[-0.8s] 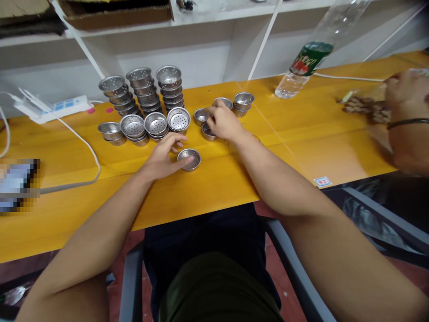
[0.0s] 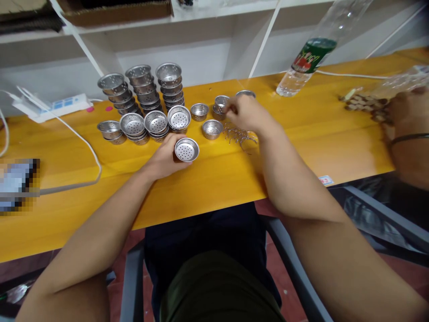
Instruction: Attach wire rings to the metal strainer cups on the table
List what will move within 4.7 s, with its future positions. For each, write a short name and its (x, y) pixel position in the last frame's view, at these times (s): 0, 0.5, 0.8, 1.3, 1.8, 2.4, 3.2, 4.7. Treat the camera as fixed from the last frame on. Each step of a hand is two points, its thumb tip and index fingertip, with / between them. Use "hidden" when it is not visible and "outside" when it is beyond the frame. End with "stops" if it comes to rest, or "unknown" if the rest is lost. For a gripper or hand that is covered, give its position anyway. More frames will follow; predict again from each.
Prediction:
metal strainer cup: (186, 150) (185, 149) (186, 147) (183, 144) stops
thin wire ring: hidden hidden (233, 130) (232, 123) (233, 105) (221, 107) (189, 128) (190, 136)
left hand: (188, 164)/(187, 139) (188, 161)/(185, 138) (189, 161)/(184, 137) (189, 158)/(182, 136) (190, 157)/(184, 135) (190, 157)/(184, 136) (196, 154)/(181, 133) (201, 161)/(184, 132)
right hand: (226, 114)/(222, 118) (236, 129)/(236, 130) (235, 129)/(234, 131) (236, 125)/(233, 124) (229, 106)/(230, 107) (215, 109)/(218, 113) (186, 135)/(187, 130) (190, 140)/(186, 138)

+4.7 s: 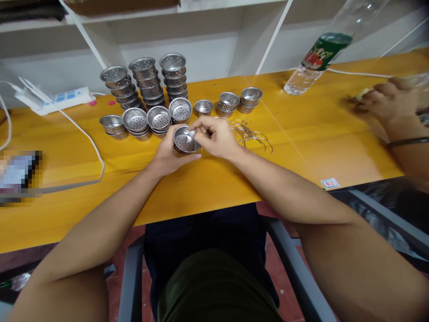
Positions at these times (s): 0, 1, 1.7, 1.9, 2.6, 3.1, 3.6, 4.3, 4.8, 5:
metal strainer cup: (186, 140) (185, 144) (184, 144) (184, 143) (181, 139) (184, 138) (216, 91) (205, 102) stops
left hand: (204, 158)/(187, 128) (199, 156)/(187, 139) (200, 156)/(187, 139) (201, 156)/(187, 139) (199, 150)/(182, 133) (200, 156)/(184, 130) (197, 156)/(191, 139) (197, 155)/(194, 141) (195, 155)/(192, 139) (197, 158)/(190, 131)
right hand: (193, 136)/(189, 135) (188, 147)/(194, 141) (186, 150)/(194, 143) (188, 149)/(194, 142) (190, 137)/(189, 133) (195, 143)/(191, 141) (214, 99)/(217, 98) (210, 103)/(207, 99) (220, 124)/(219, 124) (209, 130)/(211, 125)

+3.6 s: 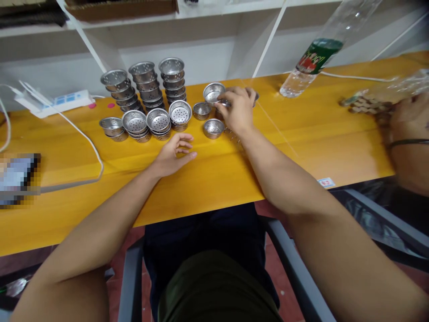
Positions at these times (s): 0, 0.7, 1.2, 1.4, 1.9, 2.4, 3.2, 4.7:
metal strainer cup: (214, 94) (204, 105) stops
metal strainer cup: (214, 129) (214, 129) (214, 130) (210, 132) (194, 146) (193, 146) (191, 145) (183, 141)
thin wire ring: hidden hidden hidden hidden hidden hidden (201, 119) (193, 131)
left hand: (196, 157)/(190, 141) (196, 157)/(193, 143) (194, 156)/(191, 141) (196, 160)/(189, 133) (200, 162)/(192, 135) (200, 162)/(192, 136) (200, 161)/(188, 135) (197, 157)/(184, 132)
right hand: (212, 102)/(215, 101) (209, 105)/(205, 102) (219, 127)/(217, 126) (208, 132)/(210, 127) (232, 125)/(236, 126) unknown

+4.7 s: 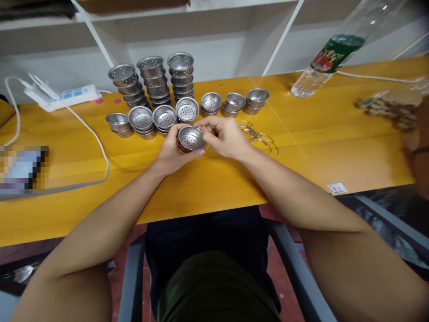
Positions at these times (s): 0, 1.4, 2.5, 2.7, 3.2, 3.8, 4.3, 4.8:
metal strainer cup: (191, 139) (189, 141) (184, 137) (186, 138) (184, 135) (240, 87) (235, 93) (235, 92)
thin wire ring: (200, 129) (197, 137) hidden hidden hidden hidden hidden hidden
left hand: (203, 155)/(190, 130) (202, 151)/(190, 134) (200, 147)/(186, 129) (200, 151)/(187, 127) (200, 152)/(185, 124) (198, 154)/(194, 137) stops
right hand: (199, 134)/(191, 132) (193, 149)/(198, 142) (196, 146)/(190, 142) (192, 151)/(191, 146) (193, 147)/(194, 140) (233, 94)/(246, 96) (227, 101)/(236, 98) (173, 92)/(177, 59)

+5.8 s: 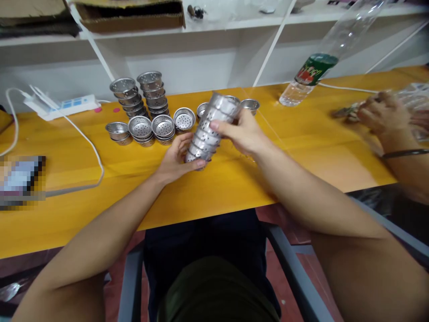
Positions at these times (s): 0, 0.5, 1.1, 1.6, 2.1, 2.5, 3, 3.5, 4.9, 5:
tall stack of strainer cups: (211, 130) (199, 139) (221, 115) (216, 123) (197, 104) (186, 92) (187, 95) stops
short stack of strainer cups: (184, 120) (184, 120) (184, 120) (184, 120) (184, 120) (184, 120) (184, 120) (183, 121) (178, 114) (178, 114)
metal strainer cup: hidden hidden (193, 154) (191, 151) (189, 152) (187, 149) (186, 147) (186, 147) (192, 146) (195, 144)
left hand: (204, 165)/(194, 137) (207, 158)/(196, 152) (206, 166)/(198, 152) (203, 163)/(193, 145) (203, 165)/(190, 144) (199, 160)/(189, 142) (200, 157)/(190, 144) (200, 157)/(192, 143) (205, 164)/(191, 140) (205, 167)/(189, 139)
right hand: (206, 126)/(210, 114) (190, 145)/(197, 132) (210, 129)/(209, 106) (202, 139)/(210, 110) unknown

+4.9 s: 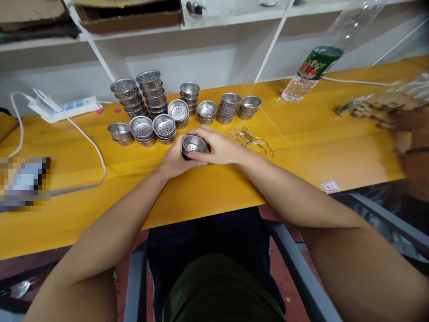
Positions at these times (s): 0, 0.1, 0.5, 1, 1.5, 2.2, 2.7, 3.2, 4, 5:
metal strainer cup: (194, 145) (197, 143) (198, 141) (202, 143) (216, 130) (216, 134) stops
metal strainer cup: hidden hidden hidden hidden (191, 146) (191, 143) (200, 143) (231, 117) (216, 131) (218, 131)
metal strainer cup: hidden hidden hidden hidden (187, 155) (186, 154) (189, 152) (185, 145) (189, 146) (191, 146)
left hand: (207, 163)/(192, 138) (207, 165)/(191, 138) (202, 161)/(191, 146) (206, 162)/(197, 150) (203, 156)/(190, 142) (200, 159)/(184, 137) (206, 165)/(197, 150) (201, 155)/(186, 137) (202, 158)/(187, 139) (202, 158)/(189, 138)
right hand: (189, 155)/(185, 138) (190, 152)/(187, 139) (185, 146)/(189, 139) (190, 146)/(193, 143) (201, 139)/(199, 117) (195, 137)/(194, 119) (187, 153)/(186, 141) (214, 132)/(213, 110) (210, 141)/(208, 123) (246, 129)/(245, 129)

